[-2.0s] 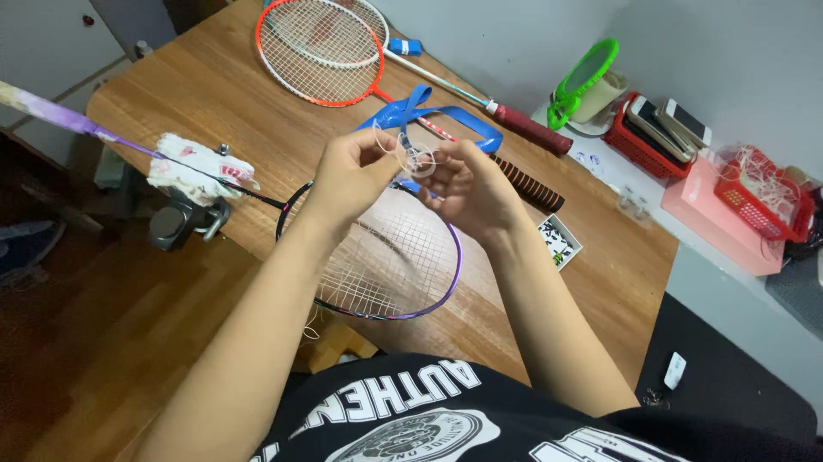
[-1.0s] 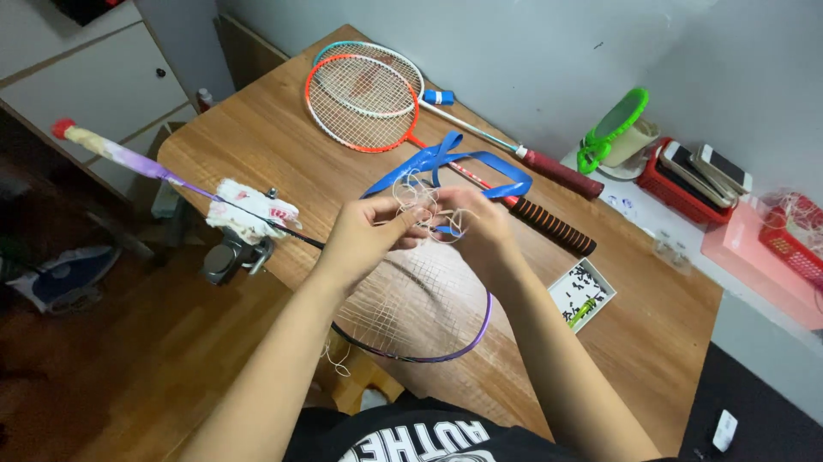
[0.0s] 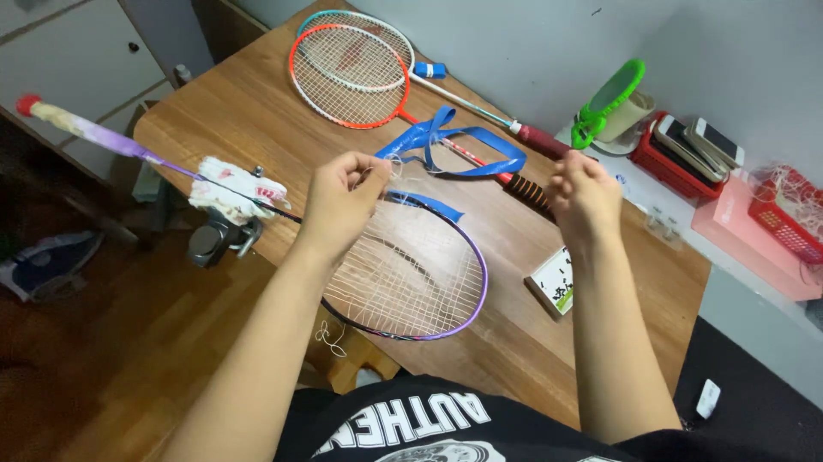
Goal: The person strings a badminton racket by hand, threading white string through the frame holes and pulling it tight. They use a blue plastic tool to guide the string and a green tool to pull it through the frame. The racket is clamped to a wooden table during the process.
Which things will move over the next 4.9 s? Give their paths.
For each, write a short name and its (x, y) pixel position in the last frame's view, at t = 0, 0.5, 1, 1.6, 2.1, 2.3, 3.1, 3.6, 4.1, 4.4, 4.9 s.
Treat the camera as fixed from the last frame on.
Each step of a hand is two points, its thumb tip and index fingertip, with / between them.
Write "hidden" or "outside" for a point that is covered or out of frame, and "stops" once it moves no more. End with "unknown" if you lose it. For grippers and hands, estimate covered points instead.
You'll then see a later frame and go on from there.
white racket string: (396, 167) (441, 187) (436, 146) (356, 304) (322, 327) (258, 357) (232, 367) (323, 362) (317, 363) (254, 336) (286, 408)
left hand: (390, 167)/(391, 177) (418, 190)/(417, 192) (313, 131)/(322, 134) (326, 263)/(316, 293) (307, 355)/(308, 360) (212, 404)/(201, 409) (186, 401)/(198, 387) (321, 358)/(335, 345) (297, 349)/(309, 343) (190, 373)/(193, 343) (295, 358)/(317, 351)
right hand: (561, 155)/(553, 159) (475, 191)/(477, 185) (619, 146)/(604, 148) (429, 308)/(415, 326) (340, 384)/(354, 348) (349, 338)/(317, 340) (323, 327)/(298, 327) (311, 449)/(297, 452) outside (297, 364)/(277, 351) outside

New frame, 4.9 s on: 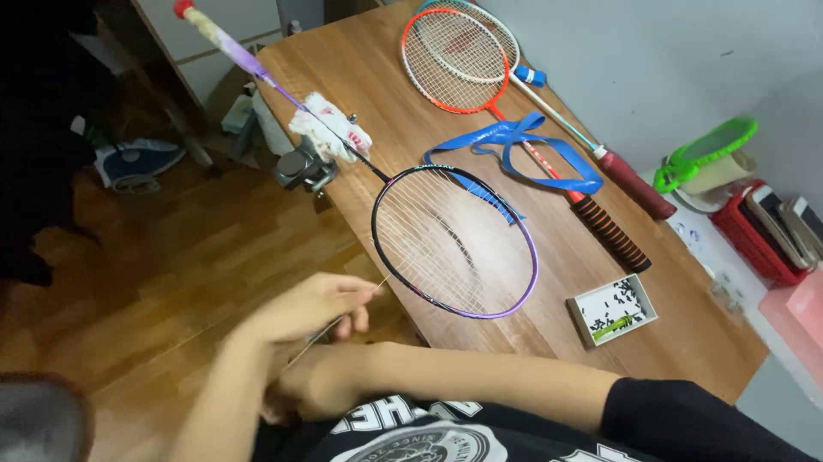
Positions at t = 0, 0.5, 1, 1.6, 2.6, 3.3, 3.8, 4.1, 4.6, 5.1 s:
white racket string: (328, 327) (331, 298) (295, 318) (322, 254) (386, 249) (384, 249) (373, 245) (336, 217) (370, 231) (355, 262)
left hand: (349, 286)/(366, 290) (307, 307)/(319, 309) (236, 327)/(234, 354) (240, 289)/(233, 317) (376, 249)/(375, 269) (374, 254)/(366, 278) (377, 234)/(368, 254) (284, 227)/(279, 258) (356, 231)/(347, 256) (334, 240)/(326, 265)
right hand: (291, 416)/(283, 418) (351, 308)/(354, 288) (369, 310)/(385, 309) (484, 205)/(479, 211) (425, 245)/(409, 238) (455, 248)/(431, 238) (378, 242)/(367, 225) (597, 150)/(590, 150) (415, 241)/(396, 221) (511, 195)/(510, 173)

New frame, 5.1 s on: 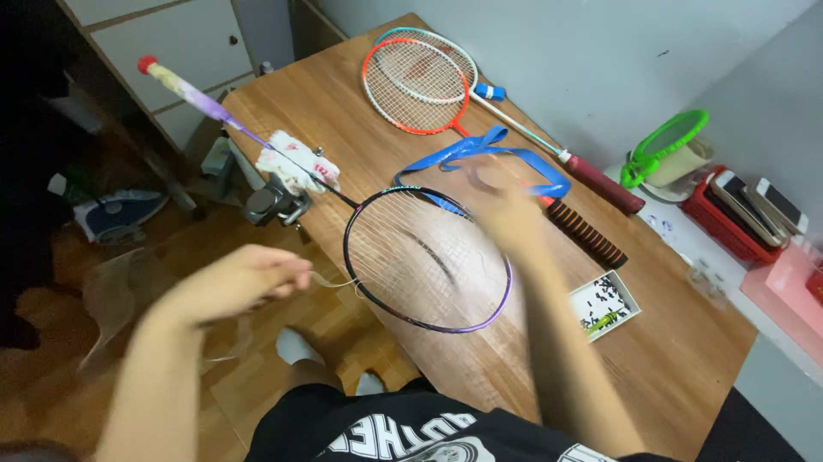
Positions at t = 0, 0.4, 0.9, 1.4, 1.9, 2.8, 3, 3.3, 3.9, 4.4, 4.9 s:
white racket string: (328, 282) (328, 256) (347, 276) (387, 263) (301, 289) (256, 325) (247, 317) (251, 294) (272, 268) (340, 341) (333, 340)
left hand: (305, 262)/(299, 288) (296, 265)/(289, 293) (337, 276)/(331, 302) (352, 269)/(367, 279) (231, 211)/(254, 222) (149, 255)/(173, 225) (146, 268)/(173, 240) (110, 249)/(122, 271) (247, 289)/(269, 290) (336, 304)/(341, 311) (325, 296)/(338, 308)
right hand: (475, 203)/(473, 182) (501, 199)/(485, 187) (366, 294)/(351, 269) (438, 231)/(425, 236) (330, 307)/(323, 326) (494, 212)/(507, 208) (488, 217)/(491, 216) (290, 410)/(273, 400) (369, 373)/(408, 333) (335, 412)/(317, 413) (316, 430)/(307, 434)

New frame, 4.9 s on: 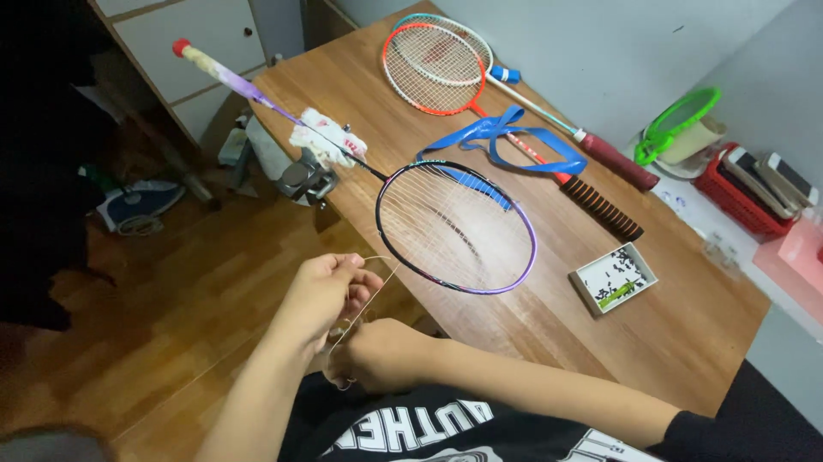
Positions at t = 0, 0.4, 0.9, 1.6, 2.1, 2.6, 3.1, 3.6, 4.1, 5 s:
white racket string: (366, 302) (374, 295) (380, 288) (378, 290) (371, 275) (362, 283) (367, 289) (378, 292) (376, 293) (382, 284)
left hand: (357, 261)/(368, 273) (358, 268)/(367, 279) (381, 278)/(375, 267) (374, 273)/(371, 273) (350, 257)/(352, 256) (364, 264)/(365, 255) (377, 271)/(379, 263) (385, 273)/(386, 268) stops
right hand: (355, 383)/(347, 387) (398, 328)/(422, 319) (394, 268)/(378, 268) (385, 274)/(385, 282) (387, 275)/(391, 292) (376, 266)/(374, 288) (355, 298)/(365, 319) (364, 309)/(383, 331) (365, 305)/(382, 327) (371, 302)/(382, 323)

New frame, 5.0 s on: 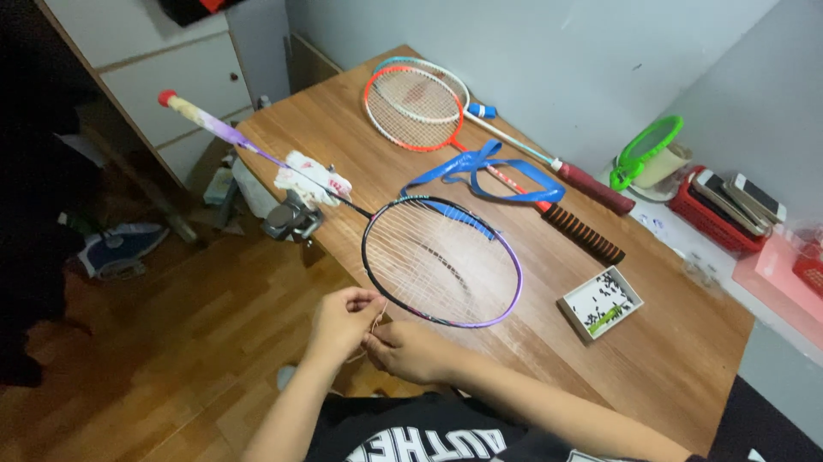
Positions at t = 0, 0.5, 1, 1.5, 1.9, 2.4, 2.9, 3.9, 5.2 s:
left hand: (381, 303)/(381, 303) (385, 299)/(375, 292) (385, 293)/(386, 291) (371, 236)/(365, 237) (444, 201)/(442, 206) (435, 197)/(435, 192) (443, 199)/(438, 186) (440, 198)/(439, 187) (436, 202)/(442, 195)
right hand: (364, 340)/(377, 361) (367, 341)/(384, 364) (361, 349)/(382, 367) (363, 351)/(385, 368) (371, 350)/(392, 368) (386, 344)/(397, 368) (375, 348)/(380, 365) (374, 347)/(385, 363) (396, 364)/(392, 353)

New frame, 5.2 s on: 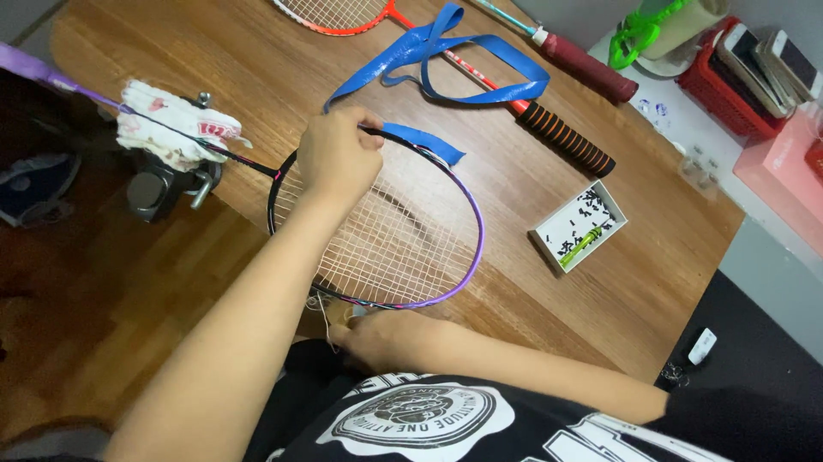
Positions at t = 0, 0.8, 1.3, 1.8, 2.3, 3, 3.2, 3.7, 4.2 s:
white racket string: (321, 311) (362, 167) (382, 129) (464, 33) (347, 63) outside (316, 23) outside (324, 32)
left hand: (370, 143)/(377, 130) (371, 136)/(350, 126) (374, 133)/(367, 130) (395, 143)/(384, 133) outside (375, 93)/(378, 90) outside (396, 87)/(382, 96) outside
right hand: (344, 362)/(341, 342) (372, 126)/(383, 133) (401, 89)/(401, 98) outside (364, 117)/(353, 118) outside (422, 65)/(414, 62) outside (374, 131)/(379, 135)

